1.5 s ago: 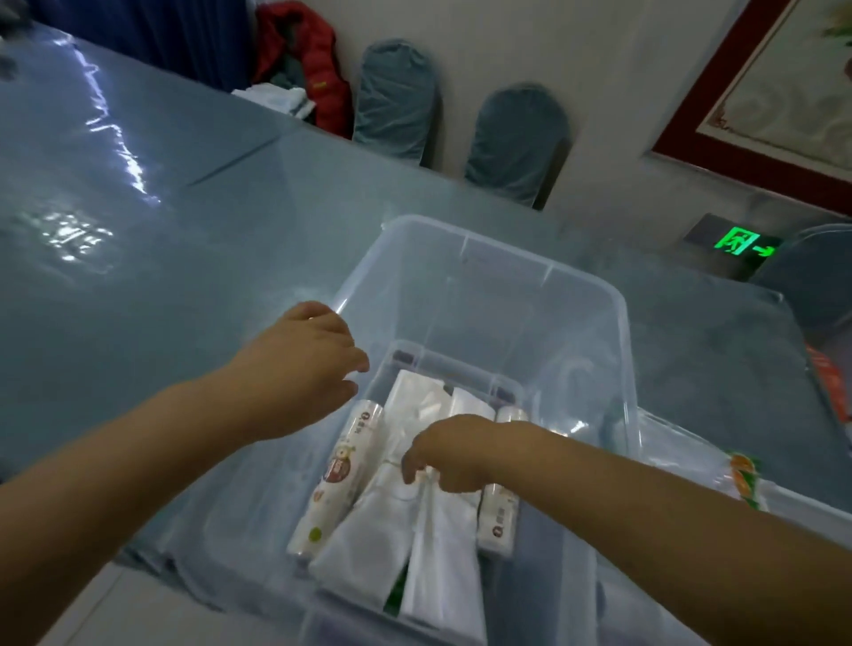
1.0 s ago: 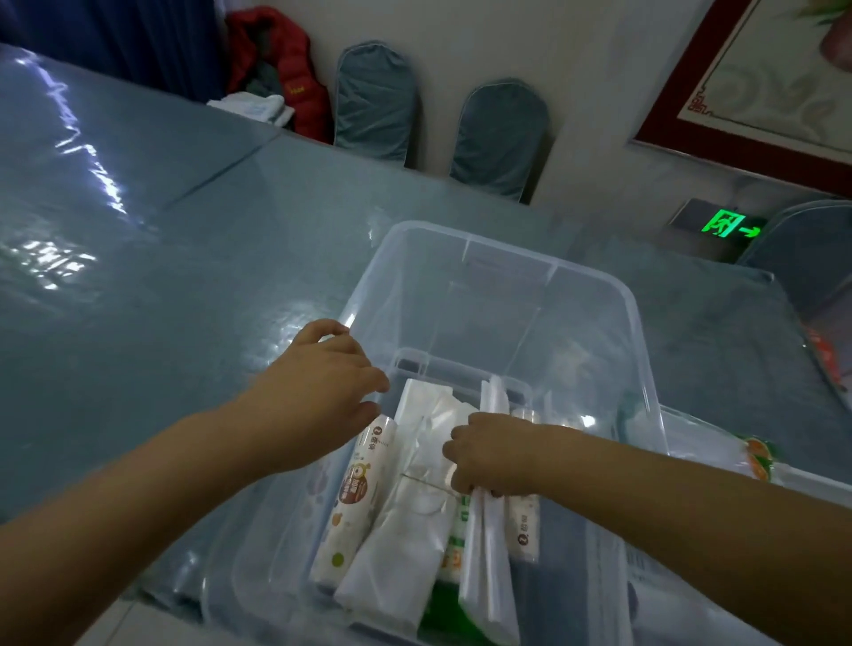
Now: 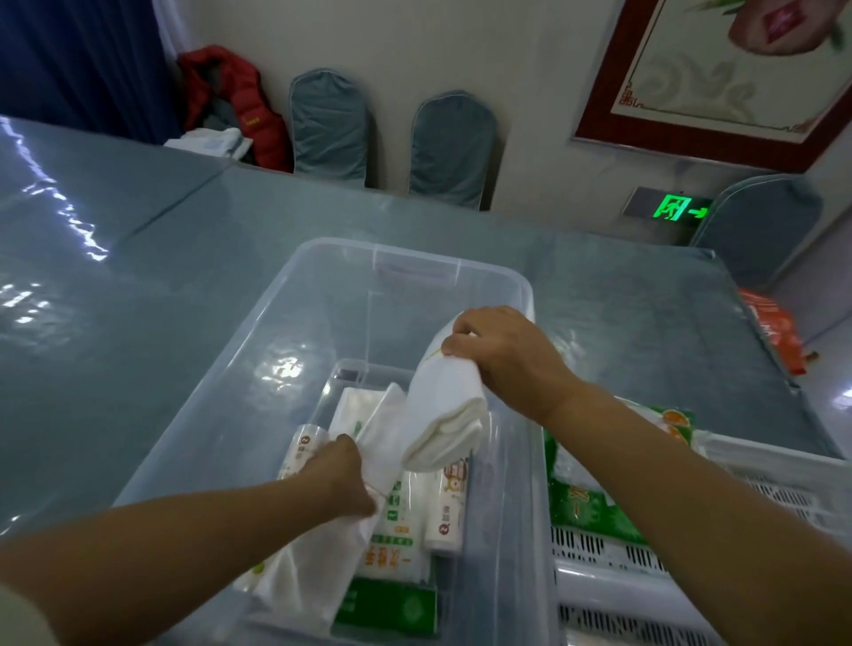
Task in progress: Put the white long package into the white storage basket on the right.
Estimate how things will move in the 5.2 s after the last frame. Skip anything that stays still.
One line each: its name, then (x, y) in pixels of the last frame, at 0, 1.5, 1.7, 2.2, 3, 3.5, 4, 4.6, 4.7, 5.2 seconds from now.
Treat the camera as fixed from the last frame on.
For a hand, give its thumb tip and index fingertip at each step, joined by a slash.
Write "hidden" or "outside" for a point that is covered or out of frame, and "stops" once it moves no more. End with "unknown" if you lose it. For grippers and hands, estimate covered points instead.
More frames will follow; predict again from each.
long white banded bag bundle: (443, 400) outside outside outside outside outside outside outside outside outside
long white banded bag bundle: (346, 513) outside outside outside hidden hidden outside outside outside outside
left hand: (379, 509)/(356, 464) outside outside outside (835, 635)/outside (837, 622)/outside (838, 621)/outside (829, 627)/outside (823, 628)/outside outside
right hand: (461, 362)/(452, 354) outside outside outside outside outside outside outside outside outside

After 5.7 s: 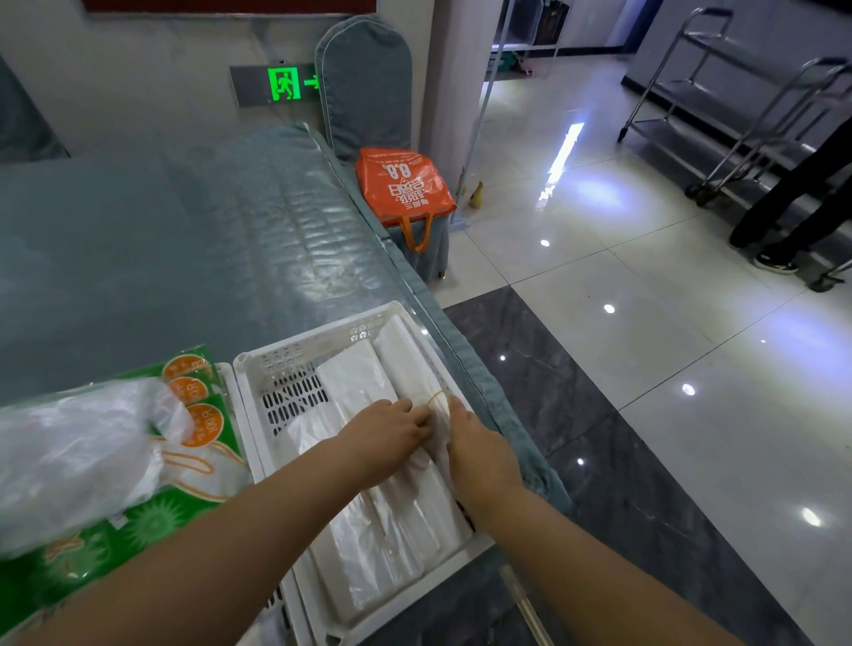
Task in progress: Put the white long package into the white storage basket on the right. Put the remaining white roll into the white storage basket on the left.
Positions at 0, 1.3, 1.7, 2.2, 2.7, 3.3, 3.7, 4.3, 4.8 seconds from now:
long white banded bag bundle: (373, 397) (400, 426) (396, 413) stops
left hand: (407, 437)/(421, 432) (365, 444)/(381, 412) (369, 498)/(369, 437) (457, 509)/(467, 452) (432, 502)/(449, 450) outside unknown
right hand: (456, 435)/(452, 386) (392, 475)/(407, 468) (385, 465)/(403, 466) (474, 462)/(477, 445) (459, 446)/(460, 446) outside unknown

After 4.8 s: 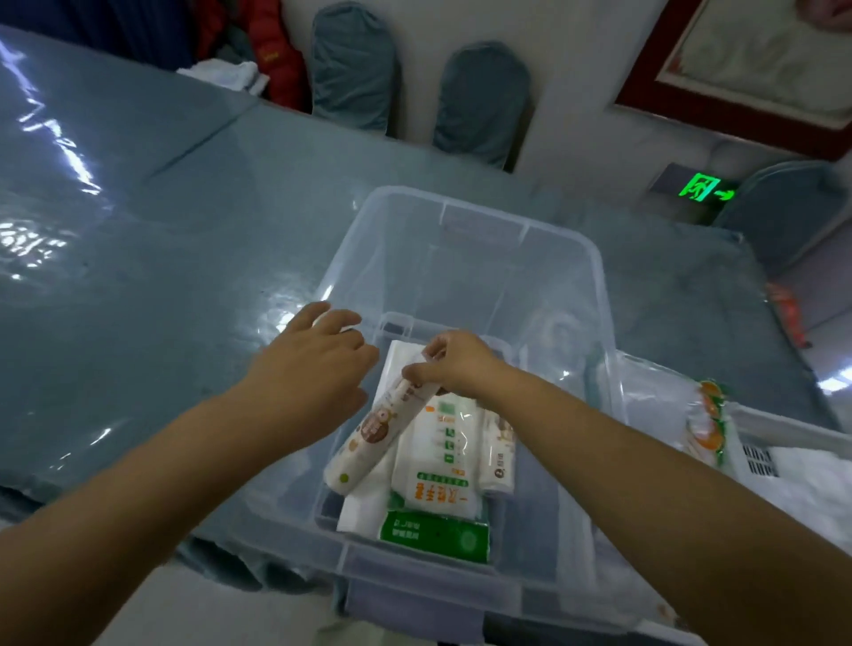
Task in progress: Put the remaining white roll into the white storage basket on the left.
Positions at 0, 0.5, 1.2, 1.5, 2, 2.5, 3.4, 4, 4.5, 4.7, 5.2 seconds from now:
white roll with brown printed label: (381, 429) (698, 303) (728, 548) (688, 562) (687, 552) (667, 550) (649, 553) stops
green pack of disposable gloves: (679, 420) (679, 420) (679, 420) (679, 420) (679, 420) (679, 420) (668, 426) (646, 427) (642, 435) (642, 435) (660, 444)
plain white roll: (677, 544) (677, 544) (686, 537) (690, 534) (696, 530) (683, 513) (657, 515) stops
left hand: (375, 387)/(383, 346) (679, 359)/(677, 295) (754, 572)/(740, 546) (715, 591)/(705, 546) (724, 569)/(696, 511) (682, 540)/(672, 486) (629, 426)/(617, 383) (624, 364)/(611, 334) (608, 380)/(608, 369) (606, 381)/(607, 369) (686, 348)/(682, 330)
right hand: (402, 370)/(423, 355) (751, 289)/(765, 264) (784, 597)/(761, 540) (752, 607)/(733, 549) (753, 606)/(747, 553) (734, 586)/(720, 541) (725, 442)/(717, 423) (714, 409)/(701, 379) (707, 424)/(696, 390) (711, 418)/(699, 387) (742, 403)/(730, 374)

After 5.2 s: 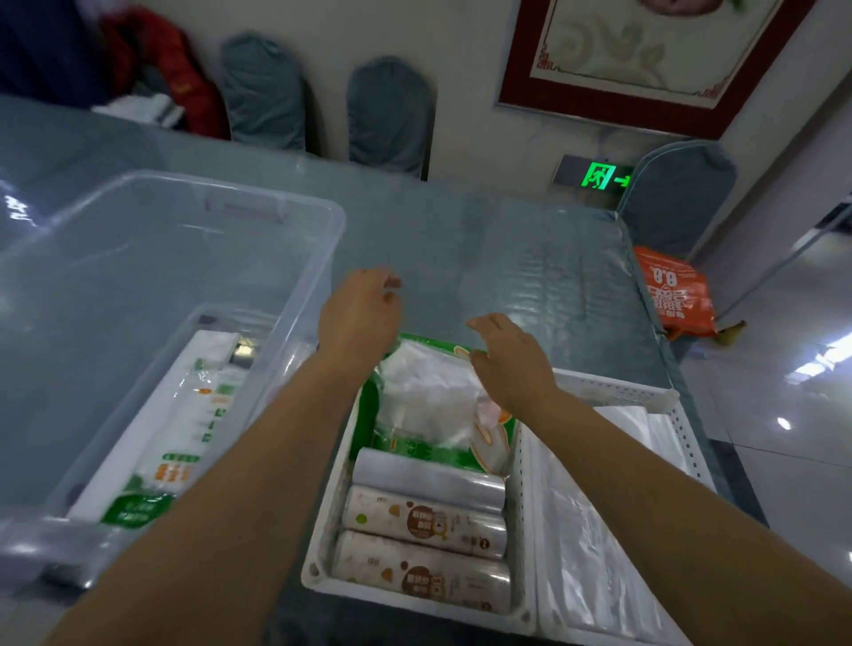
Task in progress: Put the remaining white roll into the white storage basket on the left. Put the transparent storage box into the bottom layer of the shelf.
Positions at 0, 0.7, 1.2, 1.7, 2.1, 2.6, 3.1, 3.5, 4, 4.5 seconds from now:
transparent storage box: (160, 366) (160, 366) (176, 368) (216, 298) (663, 592) outside outside outside outside outside
left hand: (382, 289)/(392, 274) (23, 248)/(44, 230) outside outside (369, 323)/(446, 240) unknown
right hand: (473, 346)/(468, 318) (250, 272)/(273, 245) (238, 341)/(267, 329) (315, 343)/(351, 311) unknown

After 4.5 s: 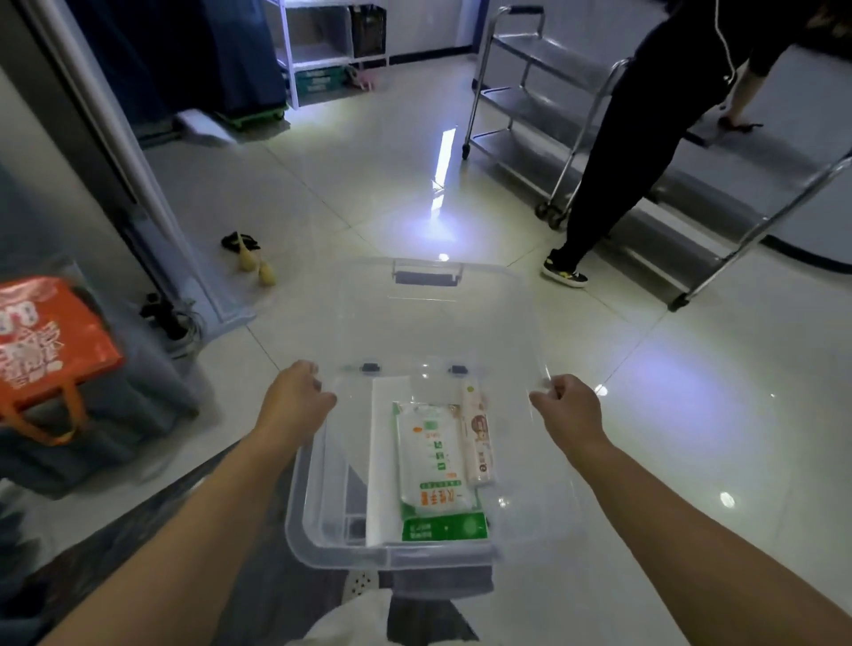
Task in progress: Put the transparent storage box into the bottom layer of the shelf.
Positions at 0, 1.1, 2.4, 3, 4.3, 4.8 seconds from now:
transparent storage box: (429, 420) (420, 134) (375, 23) (364, 1) (329, 10) (318, 23)
left hand: (330, 395)/(322, 378) (368, 129)/(365, 118) (343, 19)/(340, 18) outside (307, 8)/(302, 10) (298, 22)/(293, 23)
right hand: (533, 395)/(539, 390) (465, 121)/(467, 117) (400, 19)/(401, 13) outside (346, 6)/(347, 8) (332, 20)/(334, 18)

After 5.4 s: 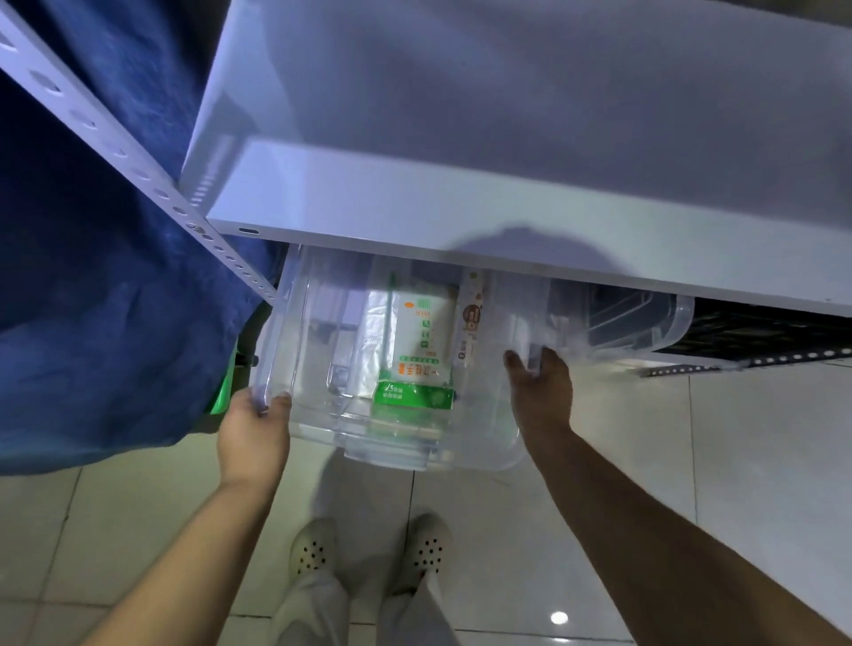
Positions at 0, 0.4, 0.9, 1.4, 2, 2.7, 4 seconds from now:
transparent storage box: (402, 349) (406, 334) (416, 294) (397, 303) stops
transparent box lid: (639, 320) (639, 320) (639, 320) (639, 319) (540, 345) (408, 298) (413, 289)
left hand: (278, 392)/(274, 404) (285, 371)/(292, 384) (322, 307)/(317, 301) (329, 336)/(324, 326) (433, 340)/(444, 315) (277, 289)/(283, 273) (307, 299)/(300, 297)
right hand: (509, 351)/(519, 357) (511, 383)/(518, 403) (513, 320)/(531, 313) (655, 320)/(655, 332) (478, 364)/(510, 359) (533, 343)/(571, 334) (517, 314)/(542, 306)

